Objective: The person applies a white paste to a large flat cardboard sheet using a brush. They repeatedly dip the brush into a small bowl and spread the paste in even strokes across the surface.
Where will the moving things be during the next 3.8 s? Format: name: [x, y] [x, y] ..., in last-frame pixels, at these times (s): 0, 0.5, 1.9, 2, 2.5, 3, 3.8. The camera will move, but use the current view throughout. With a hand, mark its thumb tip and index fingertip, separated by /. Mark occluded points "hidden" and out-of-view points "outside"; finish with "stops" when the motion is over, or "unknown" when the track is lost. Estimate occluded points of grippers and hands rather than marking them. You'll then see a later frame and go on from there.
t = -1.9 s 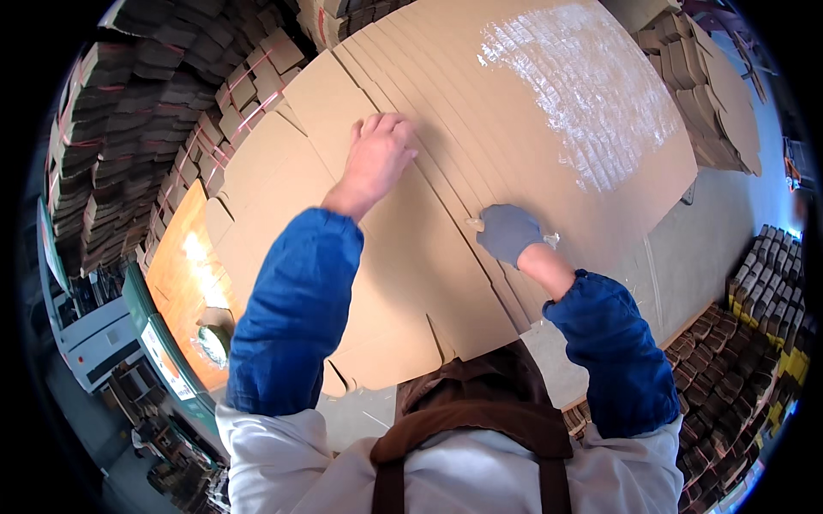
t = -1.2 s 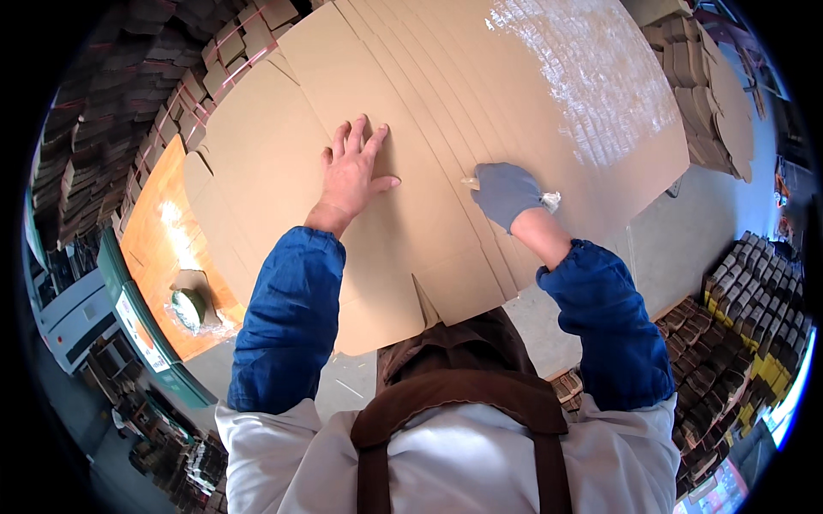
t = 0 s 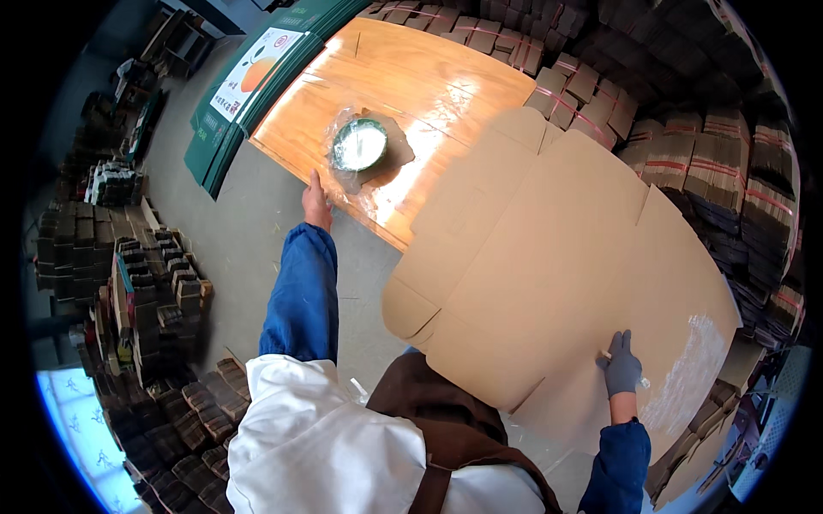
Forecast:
wooden-handled paste brush: [625, 370] [621, 366] [621, 370] [618, 368] [618, 366] [618, 369] [608, 357]
green paste bowl with clear plastic wrap: [360, 145] [348, 144] [354, 138] [352, 135] [350, 144] [362, 131] [575, 181]
left hand: [313, 175]/[321, 184] [322, 164]/[329, 173] [330, 153]/[338, 155] [327, 151]/[335, 152] [327, 157]/[334, 159] [337, 142]/[344, 144] [528, 162]/[533, 166]
right hand: [602, 362]/[622, 335] [597, 361]/[617, 333] [599, 362]/[619, 334] [597, 362]/[616, 335] [597, 361]/[616, 334] [598, 363]/[617, 335] [594, 349]/[607, 325]

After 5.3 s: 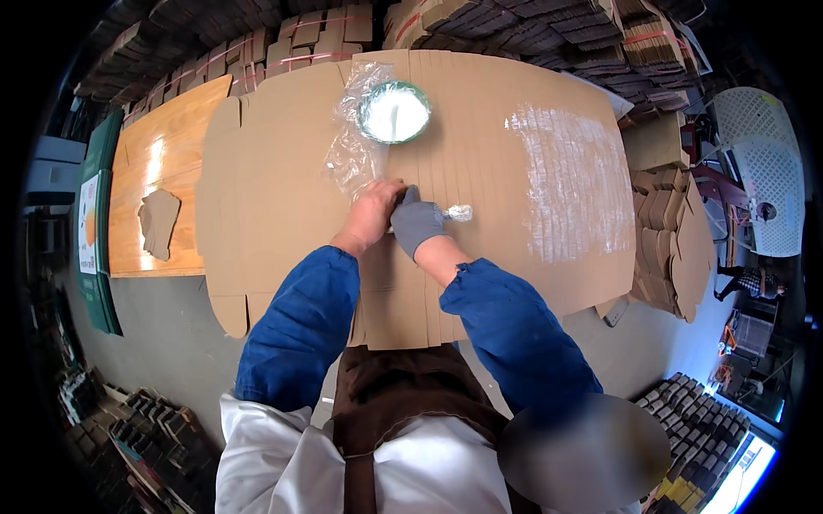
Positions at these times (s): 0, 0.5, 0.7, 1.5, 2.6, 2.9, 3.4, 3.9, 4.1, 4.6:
wooden-handled paste brush: [437, 212] [463, 78] [435, 92] [421, 96] [449, 105] [452, 103] [500, 181] [512, 160] [513, 149] [498, 113]
left hand: [397, 199]/[404, 186] [417, 209]/[408, 186] [418, 209]/[408, 187] [420, 210]/[410, 186] [417, 213]/[408, 188] [417, 211]/[408, 188] [414, 212]/[408, 186] [410, 213]/[404, 187] stops
right hand: [408, 221]/[409, 199] [472, 41]/[465, 63] [438, 68]/[439, 80] [412, 82]/[423, 89] [478, 90]/[468, 98] [478, 83]/[469, 92] [519, 169]/[516, 171] [508, 155]/[509, 158] [498, 140]/[501, 146] [495, 102]/[501, 109]

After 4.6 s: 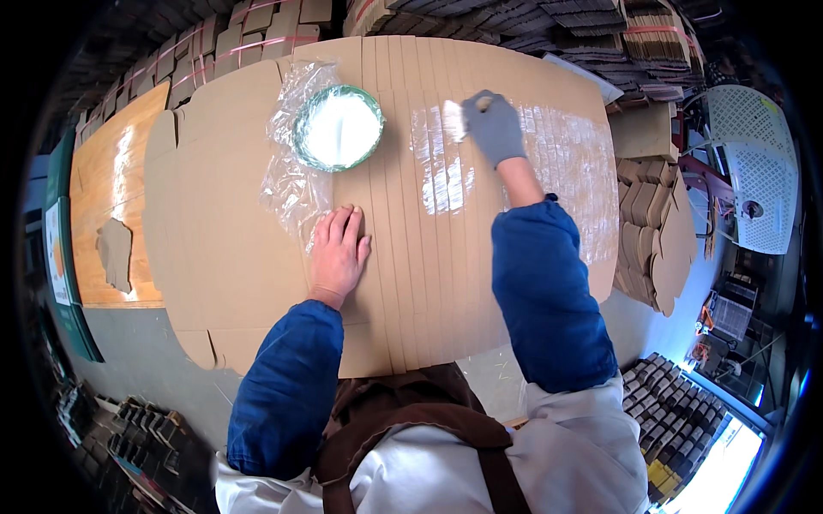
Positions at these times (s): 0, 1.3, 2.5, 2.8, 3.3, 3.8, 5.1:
wooden-handled paste brush: [468, 113] [302, 399] [471, 190] [460, 177] [495, 106] [495, 93] [399, 101]
right hand: [465, 100]/[472, 107] outside [476, 204]/[477, 198] [474, 174]/[476, 170] [499, 107]/[503, 109] [498, 97]/[501, 96] [424, 78]/[420, 89]

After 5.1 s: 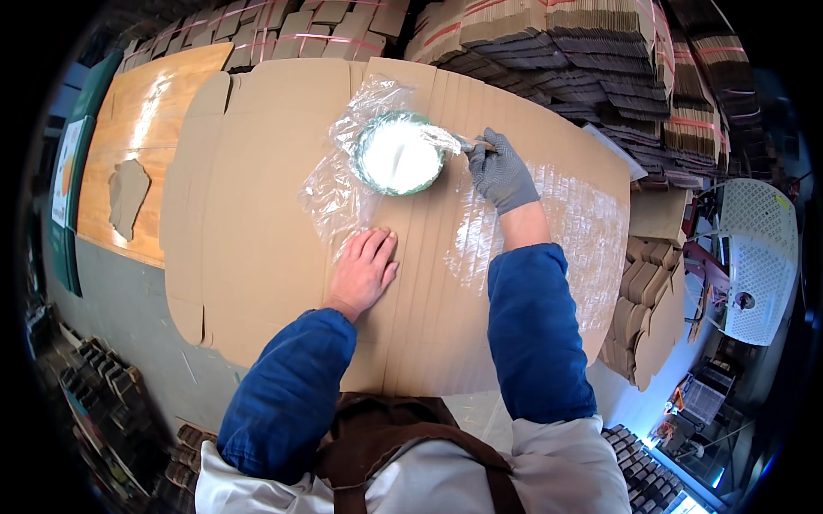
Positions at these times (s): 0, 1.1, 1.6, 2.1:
wooden-handled paste brush: [460, 143] [518, 158] [523, 158] [558, 164]
right hand: [489, 128]/[483, 137] [531, 141]/[530, 154] [543, 144]/[541, 159] [561, 149]/[561, 163]

